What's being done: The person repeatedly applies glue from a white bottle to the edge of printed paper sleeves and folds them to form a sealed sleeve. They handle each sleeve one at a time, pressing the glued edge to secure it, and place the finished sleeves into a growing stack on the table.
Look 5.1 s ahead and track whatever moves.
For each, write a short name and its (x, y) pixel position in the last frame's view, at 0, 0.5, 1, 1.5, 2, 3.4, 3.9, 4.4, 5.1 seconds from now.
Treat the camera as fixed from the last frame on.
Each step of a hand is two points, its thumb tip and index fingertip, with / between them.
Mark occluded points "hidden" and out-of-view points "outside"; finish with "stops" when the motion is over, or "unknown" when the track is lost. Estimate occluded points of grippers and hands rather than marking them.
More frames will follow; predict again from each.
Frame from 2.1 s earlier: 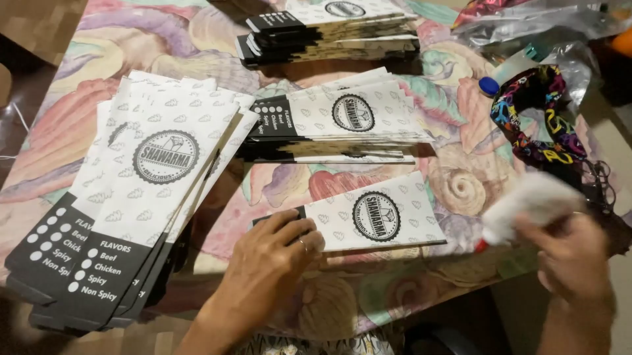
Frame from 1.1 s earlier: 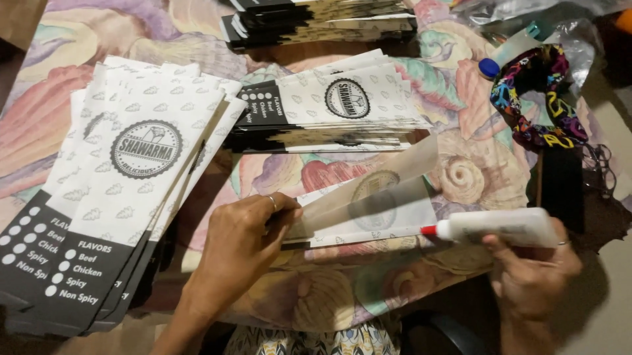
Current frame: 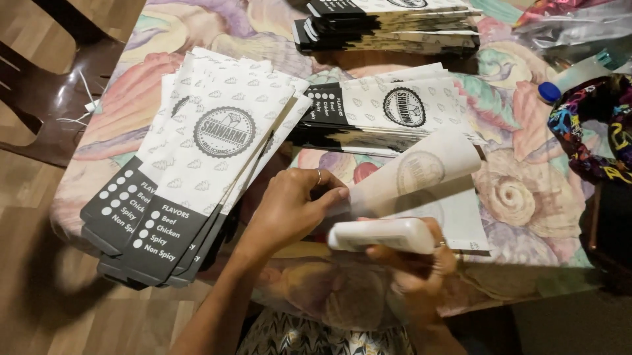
white glue bottle with red tip: (381, 236) (538, 220) (531, 200) (537, 212) (537, 212) (537, 212) (537, 212) (535, 230) (537, 248)
printed shawarma paper sleeve: (400, 192) (400, 212) (400, 211) (396, 211) (398, 209) (216, 165) stops
printed shawarma paper sleeve: (383, 106) (383, 106) (383, 106) (383, 106) (383, 106) (388, 192) (390, 204) (390, 204) (401, 206)
left hand: (345, 191)/(342, 200) (366, 245)/(367, 219) (339, 250)/(382, 228) (340, 259)/(374, 229) (353, 262)/(359, 222) unknown
right hand: (371, 246)/(389, 238) (559, 214)/(582, 207) (527, 228)/(526, 205) (452, 268)/(466, 232) (461, 267)/(472, 230) (435, 227)/(415, 206) (498, 228)/(511, 208) (528, 245)/(541, 233) (516, 260)/(550, 246)

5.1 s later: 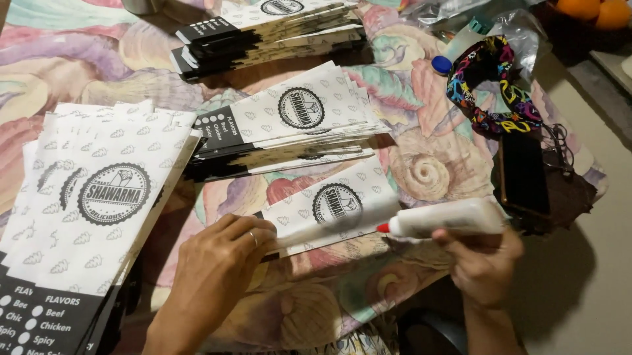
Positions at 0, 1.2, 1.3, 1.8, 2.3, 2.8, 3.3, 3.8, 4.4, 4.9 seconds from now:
white glue bottle with red tip: (449, 219) (423, 216) (393, 221) (282, 252) (371, 267) (453, 199) (442, 194) (442, 194) (448, 193) (501, 223)
printed shawarma paper sleeve: (321, 212) (316, 203) (314, 200) (318, 195) (315, 214) (313, 226) (140, 188) (90, 212) stops
printed shawarma paper sleeve: (278, 112) (278, 112) (278, 112) (278, 112) (278, 112) (278, 112) (278, 112) (304, 155) (322, 217) (323, 214)
left hand: (275, 242)/(270, 241) (256, 214)/(245, 223) (254, 211)/(245, 224) (258, 214)/(251, 225) (281, 278)/(284, 244) (281, 282)/(285, 264) (73, 249)/(20, 226) (111, 249)/(74, 243) (277, 262)/(288, 243) (277, 246)/(278, 244)
right hand: (441, 232)/(468, 210) (423, 222)/(449, 214) (396, 236)/(412, 225) (290, 264)/(310, 227) (380, 269)/(371, 234) (456, 196)/(458, 175) (349, 150)/(340, 125) (356, 180)/(330, 172) (452, 208)/(462, 180) (492, 225)/(522, 228)

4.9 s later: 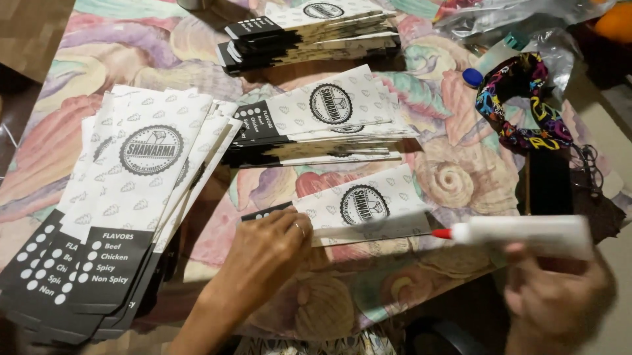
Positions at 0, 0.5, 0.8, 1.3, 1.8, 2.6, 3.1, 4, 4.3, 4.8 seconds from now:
white glue bottle with red tip: (521, 235) (475, 227) (486, 229) (359, 234) (343, 242) (454, 258) (480, 247) (469, 199) stops
printed shawarma paper sleeve: (346, 209) (347, 203) (348, 204) (346, 191) (351, 208) (343, 209) (339, 209) (146, 192) stops
printed shawarma paper sleeve: (309, 108) (309, 108) (309, 108) (309, 108) (309, 108) (309, 108) (309, 108) (308, 107) (338, 179) (339, 216)
left hand: (300, 235)/(301, 233) (293, 203)/(287, 205) (293, 201)/(287, 203) (290, 195)/(278, 206) (294, 204)/(288, 209) (307, 267)/(316, 235) (313, 265)/(311, 240) (94, 231)/(66, 215) (183, 229)/(174, 222) (292, 244)/(304, 232)
right hand: (512, 237)/(542, 243) (467, 233)/(499, 222) (477, 232)/(510, 220) (352, 248)/(374, 233) (345, 259)/(365, 229) (460, 256)/(450, 228) (487, 242)/(477, 217) (336, 145)/(327, 118) (384, 200)/(363, 187) (474, 214)/(486, 179)

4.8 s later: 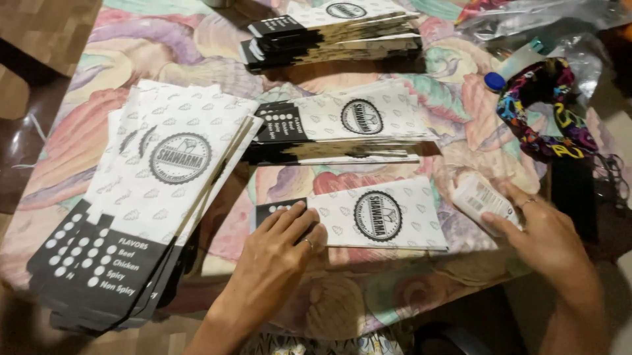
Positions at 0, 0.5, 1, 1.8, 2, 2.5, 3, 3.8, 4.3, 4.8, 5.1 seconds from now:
white glue bottle with red tip: (484, 202) (529, 226) (489, 219) (384, 233) (341, 237) (491, 198) (483, 193) stops
printed shawarma paper sleeve: (355, 216) (353, 208) (361, 199) (357, 190) (357, 187) (355, 208) (355, 206) (352, 207) stops
left hand: (306, 242)/(319, 230) (321, 241)/(321, 228) (304, 210)/(300, 212) (304, 197)/(290, 208) (304, 196)/(294, 206) (314, 244)/(322, 233) (315, 247)/(323, 242) (305, 248)/(323, 239) (303, 254)/(324, 234) (258, 274)/(294, 233) (257, 270)/(268, 241)
right hand: (489, 219)/(503, 185) (519, 227)/(556, 218) (481, 221)/(513, 210) (375, 245)/(400, 230) (331, 255)/(353, 235) (493, 193)/(519, 178) (431, 232)/(424, 220) (425, 232)/(420, 222) (351, 290)/(356, 230) (414, 269)/(429, 219) (412, 240)/(419, 207)

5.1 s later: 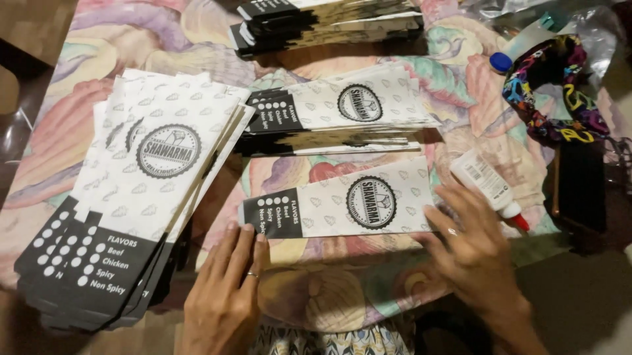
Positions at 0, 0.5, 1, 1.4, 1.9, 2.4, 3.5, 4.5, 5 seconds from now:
white glue bottle with red tip: (485, 183) (485, 183) (485, 183) (485, 183) (485, 183) (485, 183) (541, 209) (490, 214) (370, 229)
printed shawarma paper sleeve: (343, 204) (340, 208) (351, 210) (344, 211) (351, 222) (163, 177) (152, 203) stops
printed shawarma paper sleeve: (336, 106) (336, 106) (336, 106) (336, 106) (336, 106) (348, 143) (359, 203) (360, 197) (357, 184)
left hand: (249, 273)/(260, 242) (251, 271)/(260, 242) (347, 234)/(350, 187) (324, 238)/(259, 190) (341, 268)/(329, 237) (113, 205)/(75, 178) (305, 236)/(312, 230) (297, 198)/(288, 205) (294, 191)/(286, 201)
right hand: (410, 238)/(418, 204) (362, 244)/(372, 174) (390, 230)/(412, 170) (391, 228)/(415, 168) (390, 149)/(388, 119) (382, 164)/(373, 157) (545, 219)/(555, 204) (487, 215)/(517, 204) (371, 239)/(386, 231)

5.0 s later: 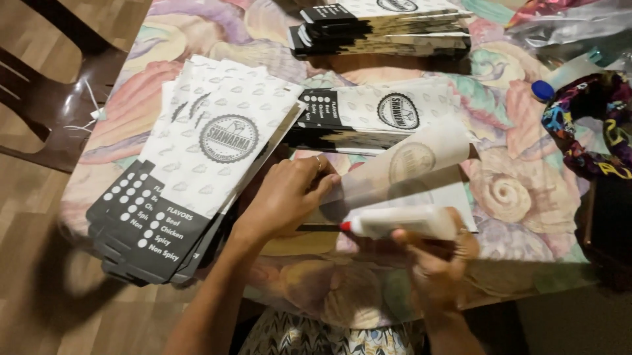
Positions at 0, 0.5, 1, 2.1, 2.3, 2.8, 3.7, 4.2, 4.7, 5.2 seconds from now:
white glue bottle with red tip: (403, 223) (465, 197) (512, 196) (538, 207) (538, 207) (538, 207) (515, 199) (597, 228) (532, 234) (505, 235)
printed shawarma paper sleeve: (395, 179) (394, 188) (396, 200) (395, 201) (392, 202) (384, 233) (236, 156) stops
printed shawarma paper sleeve: (376, 109) (376, 109) (376, 109) (376, 109) (376, 109) (376, 109) (398, 204) (398, 203) (404, 199) (404, 194)
left hand: (335, 178)/(325, 186) (344, 201)/(330, 203) (377, 268)/(379, 213) (342, 254)/(371, 220) (351, 253)/(368, 222) (341, 251)/(350, 234) (327, 231)/(355, 204) (350, 208)/(345, 214) (347, 189)/(338, 189) (349, 181)/(333, 188)
right hand: (399, 235)/(414, 230) (473, 210)/(479, 200) (517, 199)/(529, 176) (419, 264)/(455, 196) (373, 268)/(378, 189) (433, 151)/(435, 138) (518, 210)/(531, 187) (581, 229)/(594, 240) (518, 237)/(556, 231) (490, 244)/(545, 229)

